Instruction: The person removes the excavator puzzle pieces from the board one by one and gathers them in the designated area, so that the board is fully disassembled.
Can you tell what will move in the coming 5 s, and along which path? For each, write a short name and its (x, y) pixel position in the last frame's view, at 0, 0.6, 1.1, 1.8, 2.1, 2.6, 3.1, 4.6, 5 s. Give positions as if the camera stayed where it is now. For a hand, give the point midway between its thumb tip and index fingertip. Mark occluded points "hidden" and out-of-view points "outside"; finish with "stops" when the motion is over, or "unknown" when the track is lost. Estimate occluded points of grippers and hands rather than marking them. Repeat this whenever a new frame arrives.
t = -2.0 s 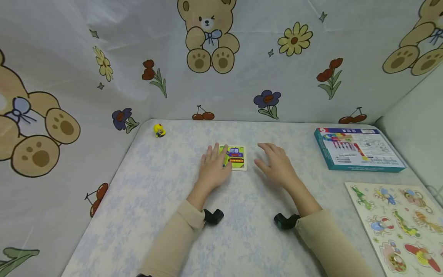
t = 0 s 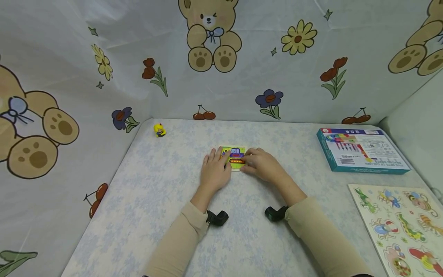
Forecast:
green puzzle piece with red track end: (239, 164) (239, 164) (239, 165) (239, 164) (240, 164) (242, 163) (254, 163) (302, 172) (302, 171)
right hand: (244, 165) (243, 166) (243, 165) (242, 164) (243, 165) (244, 166) (257, 162) (306, 170) (305, 172)

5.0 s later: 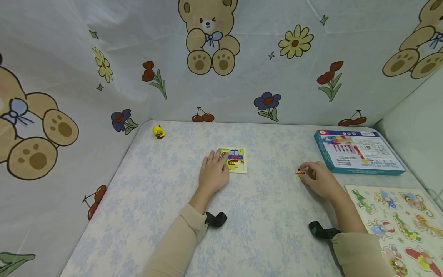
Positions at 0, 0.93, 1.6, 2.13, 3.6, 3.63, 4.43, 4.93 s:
purple and red puzzle piece: (240, 158) (240, 158) (239, 158) (238, 158) (239, 158) (239, 158) (242, 158) (268, 153)
right hand: (303, 173) (247, 160) (243, 159) (243, 160) (243, 160) (243, 160) (248, 158) (274, 153)

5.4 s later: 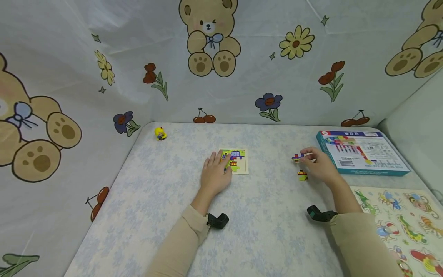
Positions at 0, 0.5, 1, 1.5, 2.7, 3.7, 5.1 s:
green corner puzzle piece with blue edge: (242, 154) (242, 154) (242, 154) (242, 154) (241, 153) (242, 152) (281, 143)
right hand: (303, 155) (306, 160) (304, 159) (261, 156) (243, 155) (243, 152) (283, 144)

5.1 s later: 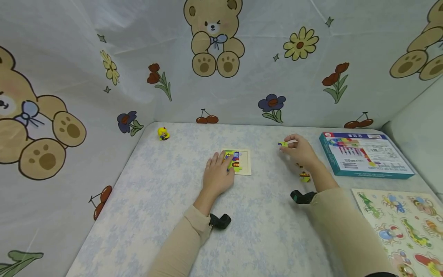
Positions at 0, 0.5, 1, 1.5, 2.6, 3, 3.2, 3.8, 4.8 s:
green corner puzzle piece with blue edge: (284, 144) (301, 149) (302, 151) stops
puzzle piece with blue cab window: (236, 154) (236, 154) (236, 154) (236, 154) (235, 153) (235, 151) (236, 149) (275, 145) (286, 149)
right hand: (286, 145) (304, 148) (305, 151) (275, 148) (242, 155) (240, 151) (242, 149) (281, 144) (291, 151)

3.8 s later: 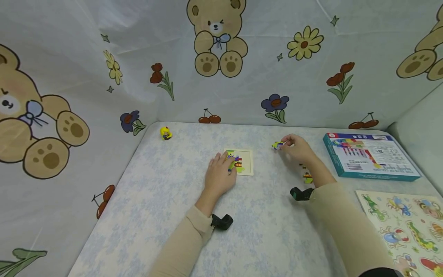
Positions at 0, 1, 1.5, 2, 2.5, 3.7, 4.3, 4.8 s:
puzzle piece with blue cab window: (278, 145) (289, 149) stops
purple, red and green puzzle piece: (238, 161) (238, 161) (238, 161) (238, 161) (238, 160) (251, 154) (288, 161) (289, 161)
right hand: (284, 144) (294, 152) (288, 150) (250, 155) (240, 159) (253, 152) (291, 159) (293, 160)

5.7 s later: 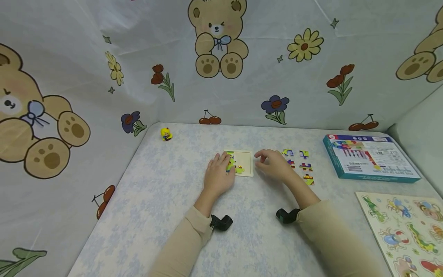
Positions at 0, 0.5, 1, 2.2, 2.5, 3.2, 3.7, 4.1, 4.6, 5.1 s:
lime green puzzle piece with red spot: (239, 170) (237, 170) (236, 169) (274, 175) (286, 178) stops
right hand: (258, 161) (241, 169) (241, 170) (279, 174) (292, 177) (291, 178) (254, 161) (236, 157) (234, 157) (235, 154)

